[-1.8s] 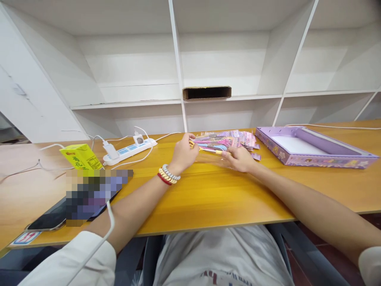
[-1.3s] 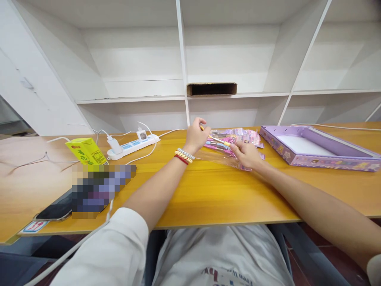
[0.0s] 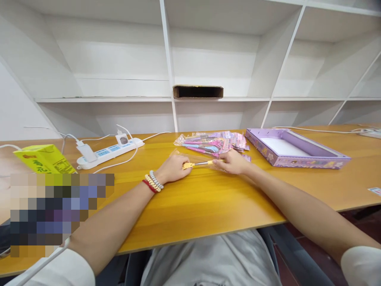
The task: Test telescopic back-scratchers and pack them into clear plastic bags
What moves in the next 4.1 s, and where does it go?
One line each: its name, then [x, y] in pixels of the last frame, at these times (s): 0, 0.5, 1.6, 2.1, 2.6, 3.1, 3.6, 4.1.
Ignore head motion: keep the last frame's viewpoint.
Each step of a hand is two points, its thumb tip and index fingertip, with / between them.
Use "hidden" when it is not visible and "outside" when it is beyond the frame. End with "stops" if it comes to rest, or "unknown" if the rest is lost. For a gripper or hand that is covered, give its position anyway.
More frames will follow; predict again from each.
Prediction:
yellow telescopic back-scratcher: [203, 164] [204, 165] [205, 167] [205, 167] [205, 167] [201, 167] [201, 162] [203, 156]
left hand: [191, 166]/[188, 169] [194, 169]/[190, 167] [173, 270]/[178, 266] unknown
right hand: [214, 161]/[224, 166] [213, 165]/[219, 165] [245, 259]/[246, 248] [246, 213]/[238, 208] outside/[274, 285] [210, 170]/[212, 168] [211, 163]/[210, 160] [209, 162]/[209, 164]

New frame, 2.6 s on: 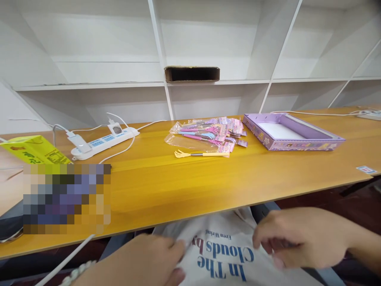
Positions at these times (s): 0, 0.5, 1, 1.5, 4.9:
yellow telescopic back-scratcher: [201, 154] [197, 154] [197, 149] [198, 143] [204, 129]
right hand: [278, 261]/[261, 251] [206, 156]/[208, 155] [206, 150]/[206, 147] [204, 148]/[205, 150] unknown

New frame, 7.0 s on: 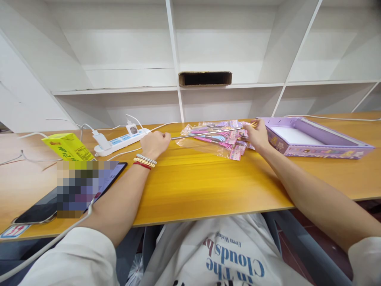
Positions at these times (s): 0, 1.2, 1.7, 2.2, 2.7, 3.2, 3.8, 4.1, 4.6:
yellow telescopic back-scratcher: [207, 133] [203, 143] [205, 145] [210, 150] [212, 158] [215, 157] [215, 140] [218, 132] [213, 132]
left hand: [166, 134]/[162, 141] [188, 140]/[183, 150] [197, 142]/[191, 155] [205, 155]/[207, 152] [208, 161]/[204, 162] [213, 160]/[209, 157] [208, 149]/[204, 148] [209, 144]/[207, 142] [206, 149]/[203, 145]
right hand: [244, 127]/[250, 124] [219, 146]/[225, 132] [216, 149]/[217, 136] [219, 149]/[219, 148] [217, 160]/[217, 160] [215, 160]/[214, 160] [218, 147]/[217, 150] [212, 146]/[211, 148] [205, 122]/[209, 129]

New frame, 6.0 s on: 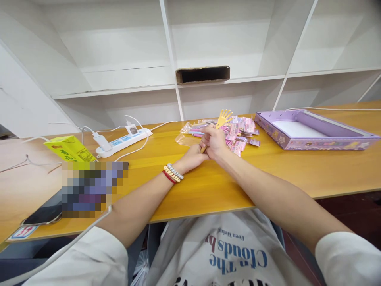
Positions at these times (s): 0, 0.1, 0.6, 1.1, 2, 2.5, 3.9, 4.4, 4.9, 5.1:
yellow telescopic back-scratcher: [213, 135] [213, 135] [214, 132] [211, 137] [219, 132] [220, 133] [272, 121] [269, 120] [274, 114] [273, 99]
left hand: [210, 158]/[208, 155] [209, 155]/[209, 153] [210, 154]/[207, 154] [210, 164]/[199, 158] [216, 149]/[210, 152] [214, 149]/[210, 153] [198, 146]/[192, 151] [181, 142]/[173, 149] [189, 142]/[184, 148] [202, 143]/[197, 150]
right hand: [200, 131]/[213, 135] [201, 130]/[214, 135] [197, 131]/[213, 134] [195, 134]/[212, 137] [207, 127]/[222, 129] [206, 127]/[222, 130] [335, 95]/[339, 99] unknown

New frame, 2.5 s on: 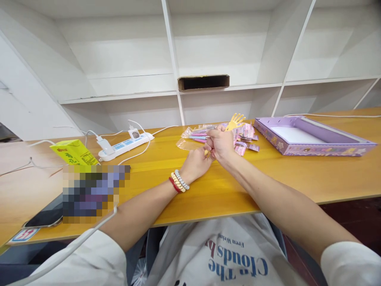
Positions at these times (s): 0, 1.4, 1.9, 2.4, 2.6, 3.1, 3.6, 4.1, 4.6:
yellow telescopic back-scratcher: [220, 138] [270, 127] [268, 126] [272, 120] [270, 107] [261, 80] [269, 78] [268, 81] [267, 81]
left hand: [215, 154]/[210, 158] [198, 151]/[193, 156] [182, 147]/[175, 153] [190, 147]/[185, 152] [203, 148]/[198, 154] [214, 153]/[210, 148] [213, 152]/[209, 152] [215, 152]/[210, 151] [214, 150]/[208, 155]
right hand: [206, 132]/[222, 135] [329, 103]/[333, 107] unknown

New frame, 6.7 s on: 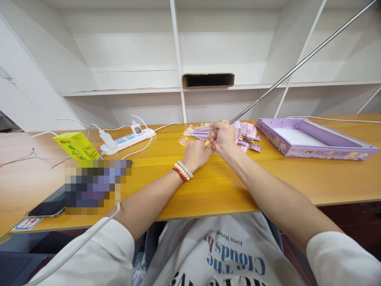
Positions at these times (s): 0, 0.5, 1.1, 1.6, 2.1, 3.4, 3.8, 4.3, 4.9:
yellow telescopic back-scratcher: [285, 77] [281, 78] [280, 80] [286, 79] [281, 78] [283, 70] [262, 80] [274, 111] [286, 106]
left hand: [214, 146]/[208, 149] [218, 147]/[214, 148] [216, 148]/[212, 148] [215, 147]/[209, 150] [220, 151]/[214, 148] [220, 137]/[212, 151] [218, 135]/[216, 150] [225, 151]/[221, 153] [225, 149]/[222, 160]
right hand: [212, 124]/[226, 129] [214, 123]/[227, 129] [211, 127]/[223, 131] [212, 125]/[224, 130] [215, 123]/[226, 130] [227, 110]/[233, 124] [235, 101]/[240, 117] [242, 115]/[250, 131] [252, 116]/[252, 135]

